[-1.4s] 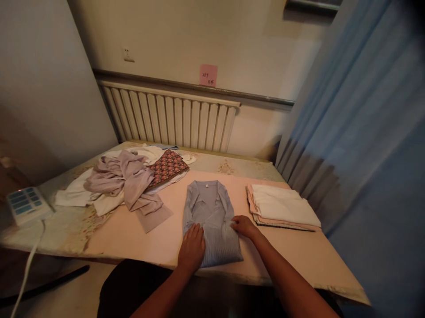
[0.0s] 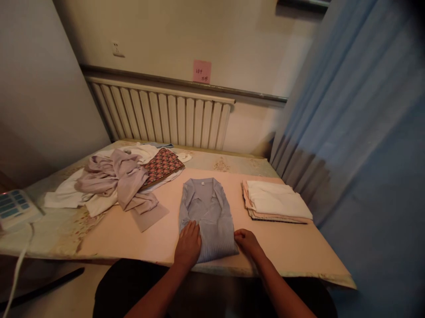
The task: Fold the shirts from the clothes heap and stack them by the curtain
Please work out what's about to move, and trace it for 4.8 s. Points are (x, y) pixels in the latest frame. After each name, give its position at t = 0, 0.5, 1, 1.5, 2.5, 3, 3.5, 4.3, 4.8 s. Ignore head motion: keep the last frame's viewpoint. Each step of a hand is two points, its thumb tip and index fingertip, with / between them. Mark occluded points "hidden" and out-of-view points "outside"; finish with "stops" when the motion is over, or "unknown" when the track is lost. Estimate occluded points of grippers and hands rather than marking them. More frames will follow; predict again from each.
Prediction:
left hand: (198, 235)/(201, 225) (208, 225)/(209, 218) (225, 220)/(226, 217) (217, 222)/(218, 222) (220, 219)/(222, 219) (220, 225)/(231, 221) unknown
right hand: (237, 238)/(234, 236) (242, 243)/(237, 243) (242, 243)/(238, 243) (242, 243)/(238, 243) (236, 247)/(234, 240) (236, 245)/(235, 245) (237, 244)/(236, 246) (240, 245)/(236, 243) (229, 229)/(223, 226)

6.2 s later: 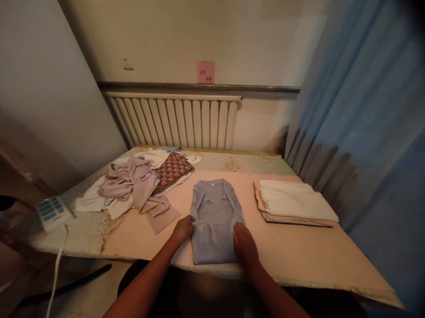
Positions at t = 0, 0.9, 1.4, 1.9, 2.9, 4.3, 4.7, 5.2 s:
left hand: (192, 227)/(194, 222) (200, 227)/(195, 226) (196, 222)/(194, 218) (194, 225)/(191, 226) (194, 226)/(193, 219) (192, 223)/(193, 217) (192, 217)/(193, 211) (206, 228)/(209, 218)
right hand: (239, 235)/(233, 226) (238, 234)/(233, 225) (239, 234)/(233, 225) (239, 235)/(233, 225) (239, 235)/(233, 226) (241, 220)/(240, 220) (240, 215)/(239, 216) (242, 216)/(240, 209)

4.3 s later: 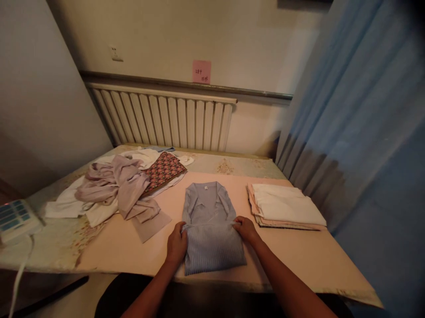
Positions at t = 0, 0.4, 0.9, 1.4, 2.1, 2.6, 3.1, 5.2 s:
left hand: (184, 230)/(185, 223) (184, 223)/(185, 216) (199, 235)/(202, 224) (205, 241)/(204, 228) (194, 241)/(199, 229) (182, 241)/(193, 233) (181, 238)/(192, 230) (184, 228)/(183, 231)
right hand: (235, 225)/(234, 226) (234, 220)/(233, 221) (236, 222)/(234, 214) (220, 242)/(218, 229) (226, 239)/(223, 227) (249, 250)/(229, 236) (242, 244)/(231, 233) (231, 224)/(231, 229)

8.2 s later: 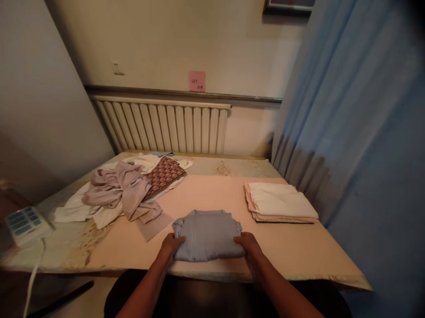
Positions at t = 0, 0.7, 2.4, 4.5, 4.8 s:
blue-grey ribbed shirt: (208, 236) (235, 219) (280, 195) (282, 203) (282, 203)
left hand: (185, 237)/(183, 236) (213, 211)/(211, 207) unknown
right hand: (235, 240)/(236, 240) (264, 219)/(258, 213) (308, 189)/(310, 185) unknown

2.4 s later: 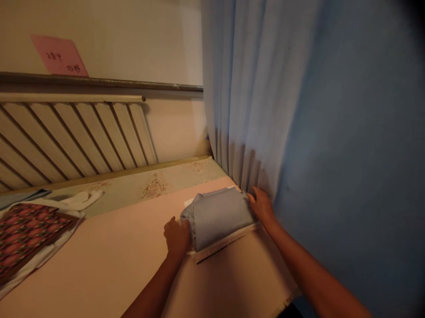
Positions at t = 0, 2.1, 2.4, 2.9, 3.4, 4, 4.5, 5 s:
blue-grey ribbed shirt: (219, 216) (226, 221) stops

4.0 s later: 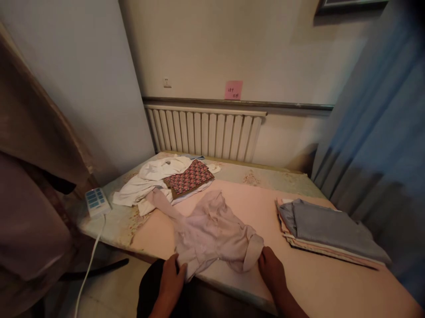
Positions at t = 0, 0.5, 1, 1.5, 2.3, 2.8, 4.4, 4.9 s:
pale mauve long-sleeved shirt: (214, 234) (214, 236) (219, 235) (217, 224) (215, 220) (227, 224) (245, 206) (246, 208)
left hand: (181, 261)/(178, 255) (187, 261)/(186, 258) (199, 255)/(197, 255) (206, 255)/(205, 254) (220, 237)/(215, 226) (230, 230)/(228, 218) (205, 211)/(203, 205) (188, 244)/(194, 238)
right hand: (261, 253)/(260, 256) (267, 249)/(263, 245) (199, 273)/(196, 261) (224, 193)/(224, 194) (233, 180)/(233, 180) (268, 175)/(269, 175) (277, 221)/(274, 216) (303, 279)/(301, 278)

